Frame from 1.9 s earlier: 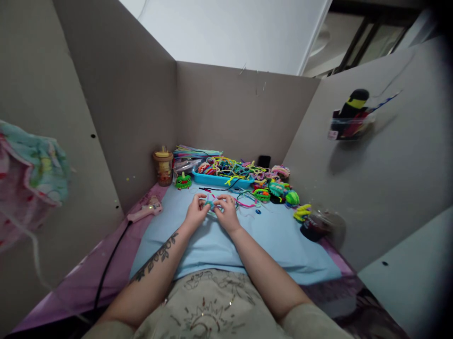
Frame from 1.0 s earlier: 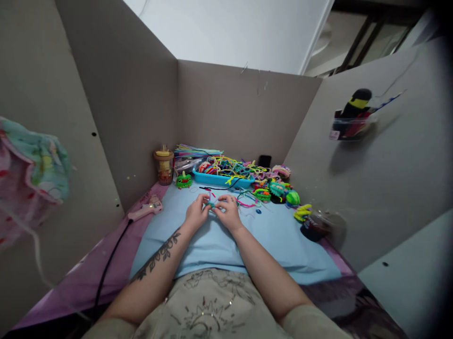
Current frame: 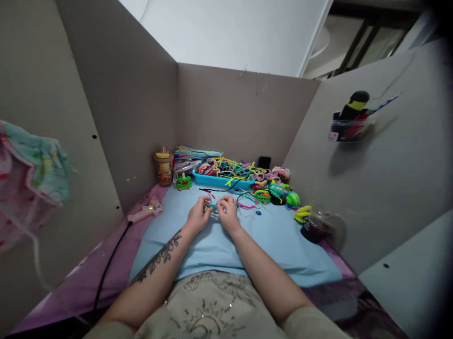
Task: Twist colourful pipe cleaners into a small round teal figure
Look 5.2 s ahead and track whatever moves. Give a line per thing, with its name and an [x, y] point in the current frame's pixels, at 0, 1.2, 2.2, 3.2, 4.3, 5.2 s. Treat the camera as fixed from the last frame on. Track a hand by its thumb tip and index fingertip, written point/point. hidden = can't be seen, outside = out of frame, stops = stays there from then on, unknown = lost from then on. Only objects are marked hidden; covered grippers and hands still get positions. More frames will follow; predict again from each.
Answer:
small round teal pipe-cleaner figure: [212, 207] [211, 203] [203, 200] [205, 201] [208, 203] [207, 205]
dark green pipe cleaner: [241, 196] [241, 196] [240, 197] [233, 208] [233, 208] [231, 201]
left hand: [211, 209]/[210, 200] [212, 207]/[208, 195] [205, 202]/[204, 195] [210, 205]/[206, 198] [212, 206]/[207, 200] [212, 208]/[209, 206]
right hand: [219, 204]/[216, 208] [216, 203]/[215, 205] [230, 209]/[226, 207] [218, 203]/[214, 201] [215, 205]/[213, 205] [214, 205]/[212, 206]

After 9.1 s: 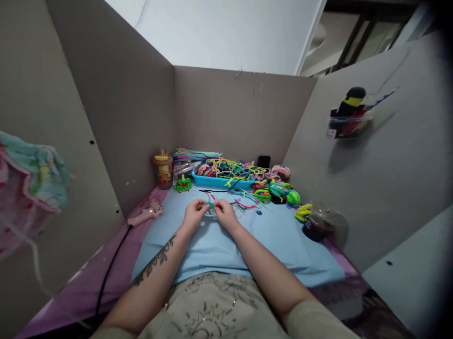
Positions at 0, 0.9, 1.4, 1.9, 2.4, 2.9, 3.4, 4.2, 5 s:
dark green pipe cleaner: [233, 204] [240, 213] [242, 213] [242, 213] [244, 215] [244, 216] [243, 215] [239, 201] [223, 198]
left hand: [211, 206]/[207, 204] [205, 206]/[209, 202] [204, 202]/[204, 198] [211, 206]/[206, 201] [206, 205]/[195, 189] [210, 206]/[203, 197] [211, 207]/[205, 200] [209, 205]/[208, 206] [212, 208]/[208, 213]
right hand: [216, 208]/[213, 210] [214, 208]/[212, 208] [217, 203]/[217, 207] [215, 205]/[216, 210] [218, 203]/[218, 208] [216, 205]/[216, 208] [214, 207]/[213, 208] [216, 206]/[214, 204] [227, 198]/[225, 198]

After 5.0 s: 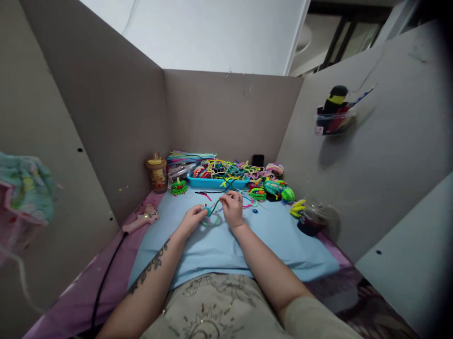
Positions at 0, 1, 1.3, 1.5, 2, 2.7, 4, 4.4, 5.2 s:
small round teal pipe-cleaner figure: [208, 212] [206, 208] [209, 209] [209, 210] [201, 203] [193, 200] [198, 201] [201, 203] [201, 203]
dark green pipe cleaner: [219, 200] [216, 197] [218, 195] [216, 194] [207, 205] [205, 201] [217, 196] [214, 203] [233, 207]
left hand: [208, 210]/[205, 215] [204, 208]/[204, 209] [207, 210]/[206, 210] [209, 210]/[206, 213] [199, 202]/[197, 203] [194, 201]/[192, 202] [198, 200]/[196, 205] [201, 202]/[198, 207] [205, 205]/[205, 204]
right hand: [223, 199]/[220, 199] [211, 212]/[209, 206] [214, 211]/[211, 206] [216, 211]/[211, 206] [209, 209]/[211, 204] [212, 208]/[213, 202] [225, 196]/[226, 196] [216, 203]/[215, 201] [210, 207]/[207, 204]

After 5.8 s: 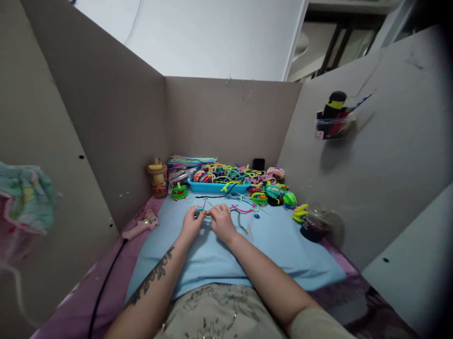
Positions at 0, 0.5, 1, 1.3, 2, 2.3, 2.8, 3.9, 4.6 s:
small round teal pipe-cleaner figure: [200, 213] [201, 210] [207, 214] [192, 207] [206, 209] [214, 212] [206, 209] [208, 213] [209, 216]
dark green pipe cleaner: [214, 204] [213, 198] [220, 203] [198, 195] [209, 194] [218, 199] [207, 194] [211, 194] [216, 196]
left hand: [207, 212]/[205, 211] [204, 209]/[203, 211] [210, 216]/[208, 215] [197, 206]/[196, 209] [207, 213]/[204, 212] [210, 216]/[206, 208] [206, 211]/[204, 212] [209, 214]/[209, 213] [211, 218]/[211, 214]
right hand: [213, 215]/[207, 215] [213, 214]/[207, 212] [213, 211]/[211, 215] [205, 233]/[204, 228] [213, 211]/[212, 207] [213, 213]/[213, 212] [215, 212]/[216, 207] [212, 214]/[210, 215] [212, 217]/[210, 218]

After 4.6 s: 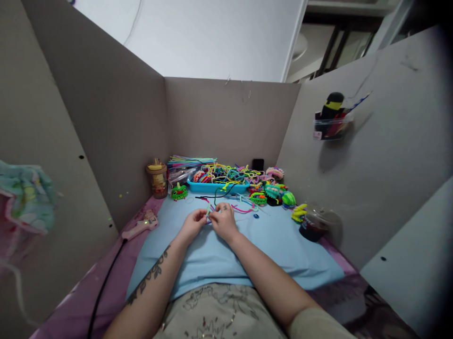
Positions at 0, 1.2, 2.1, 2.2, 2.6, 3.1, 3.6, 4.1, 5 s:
small round teal pipe-cleaner figure: [208, 216] [207, 211] [203, 210] [204, 211] [204, 210] [206, 212] [201, 209] stops
dark green pipe cleaner: [215, 196] [222, 201] [229, 207] [232, 209] [229, 205] [228, 203] [222, 210] [215, 209] [208, 218]
left hand: [211, 218]/[210, 214] [198, 209]/[195, 207] [206, 211]/[202, 203] [207, 211]/[203, 204] [208, 213]/[203, 206] [210, 217]/[207, 207] [204, 213]/[204, 203] [201, 215]/[203, 205] [206, 214]/[205, 204]
right hand: [211, 217]/[210, 218] [213, 213]/[214, 215] [212, 213]/[212, 210] [213, 213]/[211, 212] [214, 213]/[214, 214] [215, 211]/[215, 210] [232, 199]/[231, 199] [223, 212]/[218, 211] [209, 213]/[206, 214]

